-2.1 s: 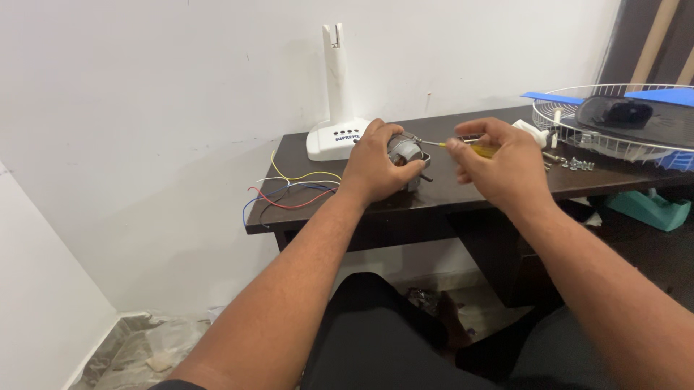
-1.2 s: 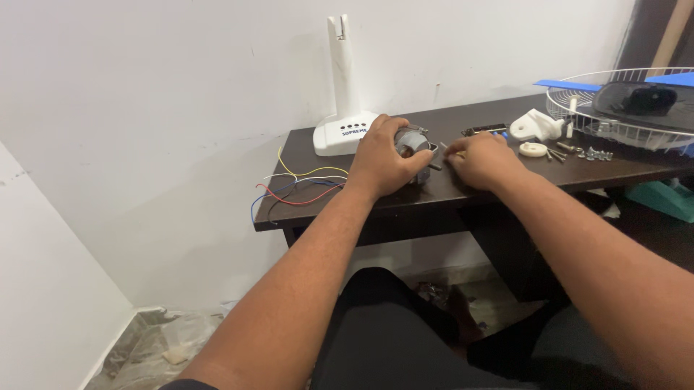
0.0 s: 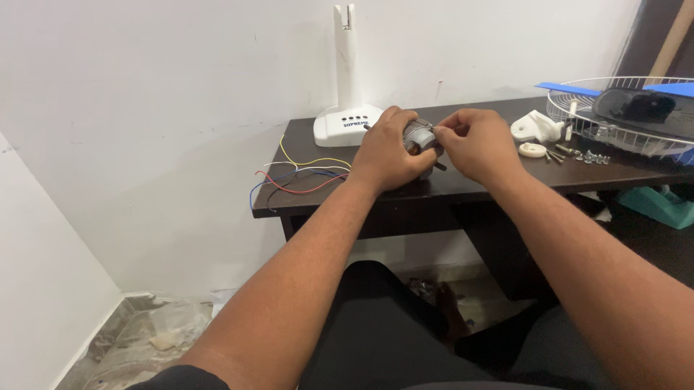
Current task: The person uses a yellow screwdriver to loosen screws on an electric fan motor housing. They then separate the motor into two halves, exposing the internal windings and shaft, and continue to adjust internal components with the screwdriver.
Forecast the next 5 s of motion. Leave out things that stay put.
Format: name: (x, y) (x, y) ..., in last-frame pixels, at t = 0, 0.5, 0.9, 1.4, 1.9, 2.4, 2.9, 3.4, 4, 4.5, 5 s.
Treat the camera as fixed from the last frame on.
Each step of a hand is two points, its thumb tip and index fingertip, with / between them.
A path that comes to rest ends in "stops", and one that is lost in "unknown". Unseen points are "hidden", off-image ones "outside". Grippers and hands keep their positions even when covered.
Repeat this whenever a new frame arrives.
right hand: (441, 130)/(444, 132) (438, 129)/(445, 136) (444, 128)/(450, 136) (442, 134)/(446, 136) (441, 131)/(446, 134) (444, 129)/(445, 125) (446, 127)/(447, 128) (447, 130)/(457, 122) (444, 129)/(448, 133) stops

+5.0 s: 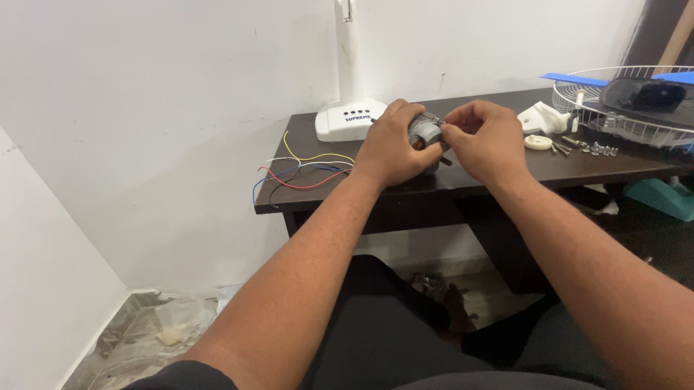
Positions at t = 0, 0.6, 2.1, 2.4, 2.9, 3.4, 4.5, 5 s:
long metal screw: (437, 121) (438, 122) (445, 127) (445, 127) (562, 138) (562, 146) hidden hidden
right hand: (447, 126)/(453, 126) (447, 124)/(452, 122) (455, 135)/(462, 134) (455, 133)/(465, 133) (573, 143)/(580, 142) (574, 149)/(581, 151) (551, 163)/(557, 158) (536, 160)/(544, 148)

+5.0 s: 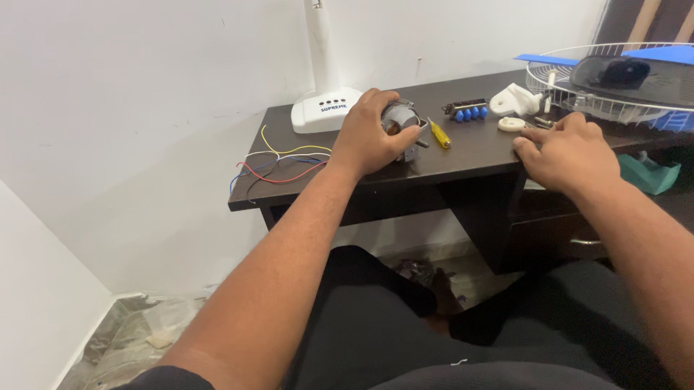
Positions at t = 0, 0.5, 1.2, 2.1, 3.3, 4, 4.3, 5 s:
grey metal front motor cover: hidden hidden hidden hidden (386, 110) (377, 122) stops
left hand: (415, 133)/(398, 101) (415, 133)/(398, 101) (416, 133)/(398, 100) (408, 104)/(387, 91) (390, 133)/(381, 116) (442, 181)/(403, 155) (483, 218)/(455, 193) (374, 155)/(359, 97)
right hand: (517, 142)/(525, 129) (515, 140)/(525, 128) (516, 140)/(531, 128) (433, 134)/(448, 101) (394, 154)/(407, 96) (396, 152)/(407, 99) (391, 155)/(408, 98) (385, 143)/(412, 93)

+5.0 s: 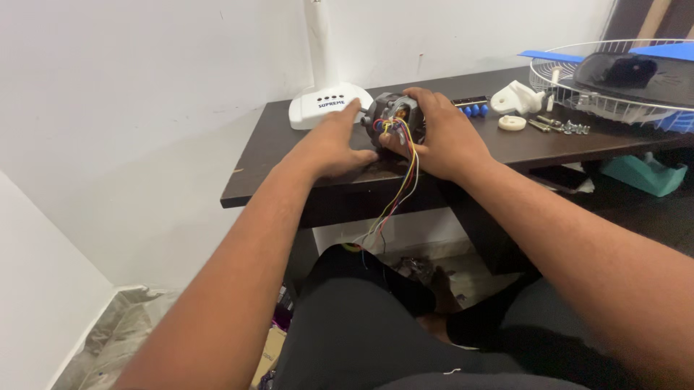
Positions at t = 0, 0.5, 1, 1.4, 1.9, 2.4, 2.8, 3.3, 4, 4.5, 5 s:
fan motor with coloured wires: (389, 119) (398, 98) (420, 144) (487, 226) (440, 256) (438, 255) (448, 243) (439, 251) (465, 125) (387, 102) (389, 107)
grey metal rear motor cover: (410, 117) (414, 106) (438, 155) (495, 242) (452, 265) (455, 257) (463, 243) (454, 251) (489, 136) (400, 104) (401, 108)
grey metal front motor cover: (374, 117) (380, 91) (400, 128) (475, 199) (425, 247) (419, 253) (428, 243) (421, 252) (444, 100) (375, 100) (377, 105)
left hand: (371, 154)/(356, 94) (402, 127)/(341, 85) (394, 116)/(436, 124) (467, 187)/(502, 206) (423, 214)/(445, 237) (413, 212)/(451, 240) (426, 210)/(463, 236) (428, 225)/(449, 243) (470, 119)/(465, 127) (387, 76)/(392, 81) (390, 79)/(395, 92)
right hand: (382, 141)/(410, 90) (397, 102)/(418, 95) (508, 115)/(445, 156) (557, 220)/(535, 249) (456, 211)/(447, 199) (424, 275)/(436, 223) (459, 238)/(459, 218) (433, 289)/(440, 212) (430, 166)/(475, 92) (382, 130)/(401, 80) (383, 135)/(403, 85)

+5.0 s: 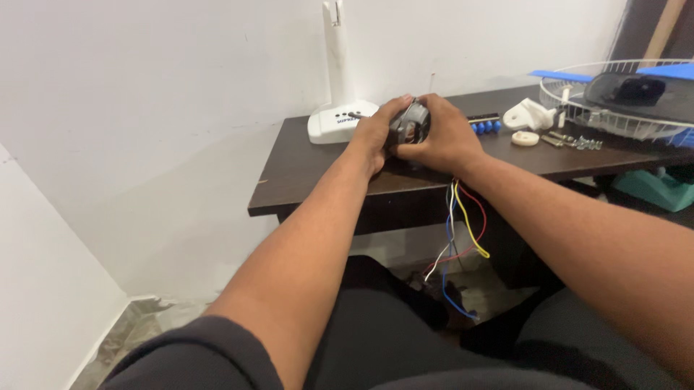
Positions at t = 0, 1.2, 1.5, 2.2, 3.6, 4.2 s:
fan motor with coloured wires: (404, 124) (397, 117) (398, 116) (398, 116) (393, 119) (389, 118)
grey metal front motor cover: (394, 121) (382, 106) (383, 105) (381, 106) (375, 109) (374, 115)
left hand: (407, 98)/(410, 110) (399, 94)/(399, 107) (399, 92)/(399, 103) (398, 93)/(399, 102) (388, 94)/(388, 98) (382, 92)/(382, 98)

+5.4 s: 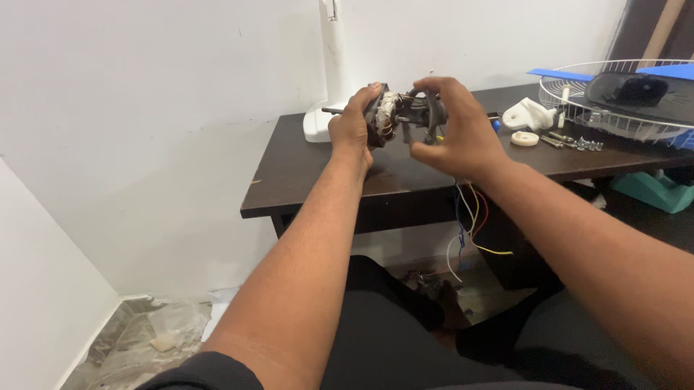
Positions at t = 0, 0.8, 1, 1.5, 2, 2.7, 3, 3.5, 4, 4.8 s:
grey metal rear motor cover: (424, 116) (435, 103) (434, 110) (421, 118) (417, 128) (400, 130) (400, 130) (400, 130) (400, 130) (408, 147)
grey metal front motor cover: (369, 113) (371, 113) (367, 112) (361, 112) (362, 117) (366, 116) (368, 115) (361, 115) (341, 121) (352, 118)
left hand: (375, 87)/(377, 97) (379, 86)/(382, 96) (376, 86)/(377, 96) (364, 86)/(365, 95) (365, 90)/(362, 102) (371, 94)/(371, 101) (376, 94)/(376, 102) (366, 91)/(337, 106) (347, 89)/(332, 103) (347, 94)/(354, 103)
right hand: (410, 145)/(418, 86) (451, 112)/(446, 80) (443, 113)/(443, 94) (436, 115)/(434, 111) (435, 123)/(428, 110) (375, 144)/(401, 86) (372, 149)/(400, 108) (370, 153)/(400, 112) (367, 152)/(399, 110) (379, 133)/(414, 119)

